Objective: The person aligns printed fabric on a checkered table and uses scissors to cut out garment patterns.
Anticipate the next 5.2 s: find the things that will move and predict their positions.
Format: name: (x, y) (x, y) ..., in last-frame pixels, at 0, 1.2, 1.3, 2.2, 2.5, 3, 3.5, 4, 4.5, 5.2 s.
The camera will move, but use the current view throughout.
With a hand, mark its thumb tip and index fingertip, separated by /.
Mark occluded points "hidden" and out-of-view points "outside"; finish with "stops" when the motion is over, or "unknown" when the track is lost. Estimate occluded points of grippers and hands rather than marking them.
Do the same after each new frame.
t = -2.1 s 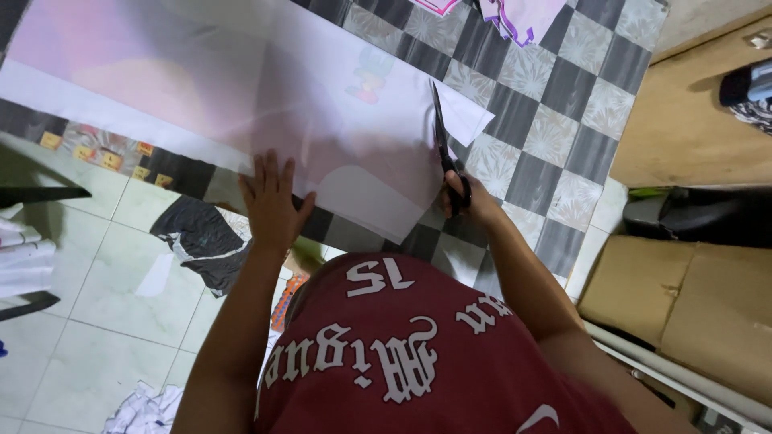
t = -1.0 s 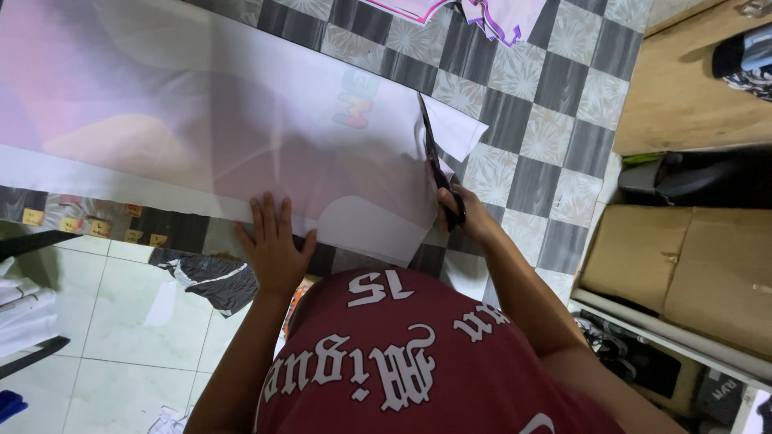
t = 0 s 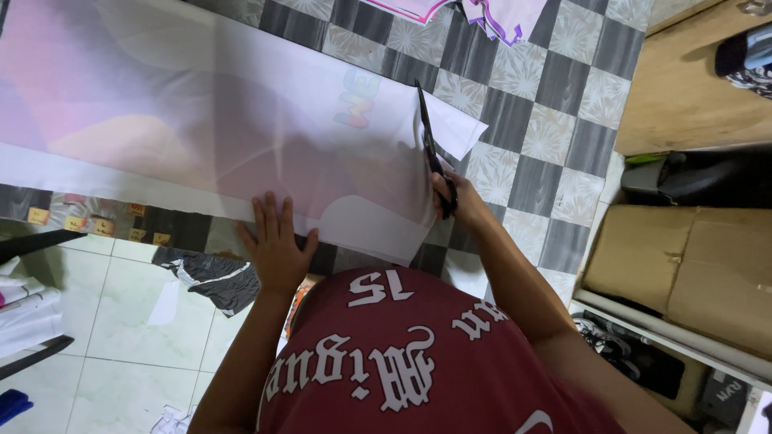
black scissors: (433, 159) (542, 361) (520, 386) (503, 267) (490, 263) (479, 259) (482, 265) (468, 256) (461, 255) (460, 259)
left hand: (316, 230)/(289, 200) (377, 253)/(382, 221) (392, 266)/(399, 236) (416, 261)/(412, 258) (419, 263)/(416, 261) (422, 267)/(417, 267) stops
right hand: (430, 171)/(436, 176) (535, 347)/(556, 345) (534, 358)/(553, 360) (529, 298)/(527, 290) (513, 287)/(507, 280) (502, 281)/(497, 276) (500, 283)/(512, 282) (487, 279)/(486, 275) (474, 279)/(467, 266) (471, 278)/(487, 275)

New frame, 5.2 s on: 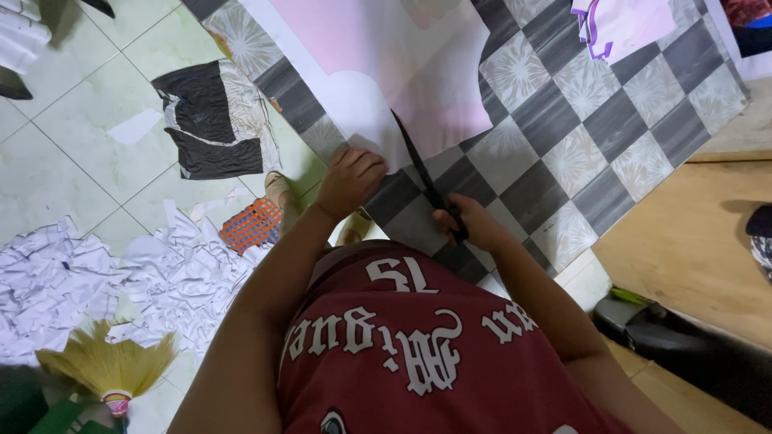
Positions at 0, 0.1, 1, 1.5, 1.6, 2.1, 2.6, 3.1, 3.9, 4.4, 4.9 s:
black scissors: (431, 186) (430, 185) (421, 155) (412, 134) (410, 131) (411, 129) (451, 163) (277, 101) outside (224, 39) (227, 82)
left hand: (388, 171)/(387, 167) (387, 171)/(386, 167) (387, 172)/(385, 166) (385, 171)/(385, 166) (385, 171)/(385, 166) (383, 173)/(382, 166) (382, 185)/(381, 174) (120, 69)/(116, 47) outside outside outside
right hand: (429, 209)/(444, 219) (431, 205)/(444, 219) (421, 177)/(438, 190) (412, 152)/(426, 169) (411, 150)/(423, 168) (417, 154)/(434, 165) (455, 204)/(469, 203) (272, 136)/(290, 132) outside (168, 31)/(180, 67) (176, 74)/(177, 95)

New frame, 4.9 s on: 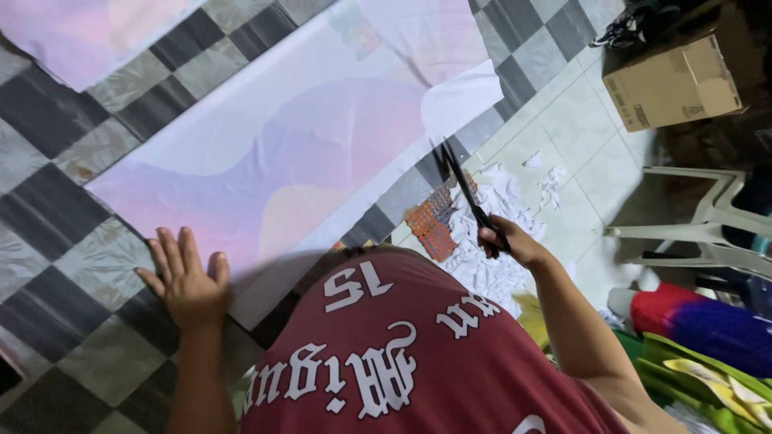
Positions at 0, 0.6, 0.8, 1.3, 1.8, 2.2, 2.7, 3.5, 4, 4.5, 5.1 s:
black scissors: (473, 203) (466, 182) (466, 181) (463, 184) (448, 173) (443, 175) (434, 170) (419, 168) (411, 162) (405, 157) (400, 151)
right hand: (480, 233)/(482, 237) (479, 211)/(479, 212) (479, 207)/(484, 213) (474, 214)/(478, 215) (455, 199)/(461, 207) (446, 203)/(454, 210) (434, 190)/(434, 205) (412, 183)/(411, 203) (404, 175)/(399, 197) (396, 172)/(392, 192) (393, 161)/(385, 183)

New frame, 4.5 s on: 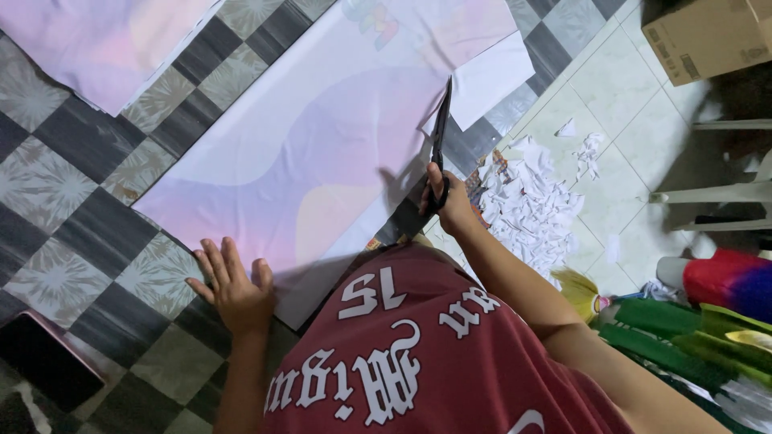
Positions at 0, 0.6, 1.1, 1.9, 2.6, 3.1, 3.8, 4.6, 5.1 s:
black scissors: (438, 147) (432, 142) (427, 139) (420, 131) (420, 123) (439, 146) (527, 127) (552, 160) (524, 108)
left hand: (261, 262)/(228, 240) (261, 260)/(227, 239) (262, 261)/(228, 238) (263, 259)/(228, 237) (264, 260)/(229, 238) (265, 260)/(231, 238) (267, 264)/(234, 243) (308, 270)/(272, 251) (317, 279)/(279, 277)
right hand: (429, 164)/(426, 185) (426, 154)/(419, 177) (420, 150)/(409, 173) (416, 135)/(396, 157) (418, 124)/(396, 146) (426, 165)/(415, 183) (526, 160)/(538, 153) (569, 198)/(572, 181) (562, 129)/(566, 110)

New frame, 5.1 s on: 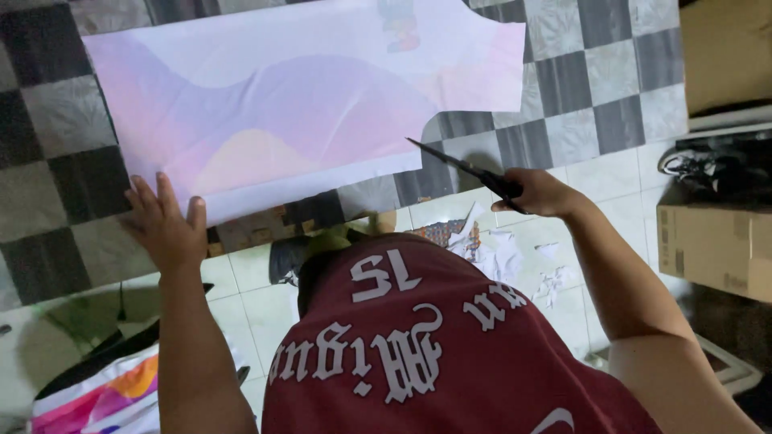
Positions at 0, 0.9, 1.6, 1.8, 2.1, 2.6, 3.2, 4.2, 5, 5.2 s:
black scissors: (473, 172) (514, 137) (493, 133) (485, 135) (482, 137) (471, 142) (458, 155) (423, 165) (393, 172) (392, 173)
long white fabric strip: hidden hidden (353, 183) (353, 183) (353, 183) (353, 183) (346, 190) (337, 196) (325, 199) (320, 201)
left hand: (196, 201)/(159, 175) (431, 176)/(417, 166) (425, 164)/(423, 171) (427, 163)/(426, 171) (430, 164)/(425, 172) (428, 164)/(425, 175) (430, 169)/(424, 173) (431, 174)/(424, 181) stops
right hand: (493, 209)/(507, 196) (556, 147)/(550, 149) (527, 133)/(514, 133) (519, 137)/(500, 135) (517, 139)/(518, 136) (504, 147)/(508, 139) (486, 166)/(499, 149) (448, 172)/(466, 159) (419, 179)/(434, 169) (418, 179)/(434, 165)

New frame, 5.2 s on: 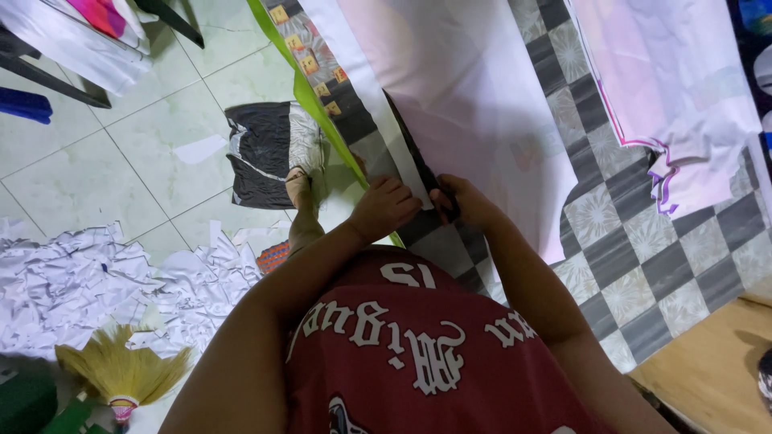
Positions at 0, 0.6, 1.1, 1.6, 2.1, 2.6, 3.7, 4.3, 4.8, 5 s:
black scissors: (421, 163) (408, 131) (395, 102) (390, 97) (378, 72) (370, 57) (350, 20) (389, 87) (476, 244) (483, 240)
long white fabric strip: (372, 96) (367, 88) (360, 78) (354, 76) (350, 69) (349, 71) (339, 72) (328, 90) hidden hidden
left hand: (423, 207)/(416, 202) (420, 211)/(412, 206) (418, 214)/(408, 210) (413, 214)/(404, 209) (409, 213)/(400, 208) (408, 217)/(401, 211) (402, 219)/(399, 210) (313, 225)/(308, 213) (241, 175)/(232, 147) outside
right hand: (424, 189)/(439, 203) (413, 157)/(426, 172) (399, 123)/(412, 146) (395, 120)/(409, 140) (381, 92)/(396, 117) (370, 70)/(383, 98) (346, 35)/(368, 58) (392, 108)/(393, 103) (486, 278)/(491, 254) (510, 267)/(502, 251)

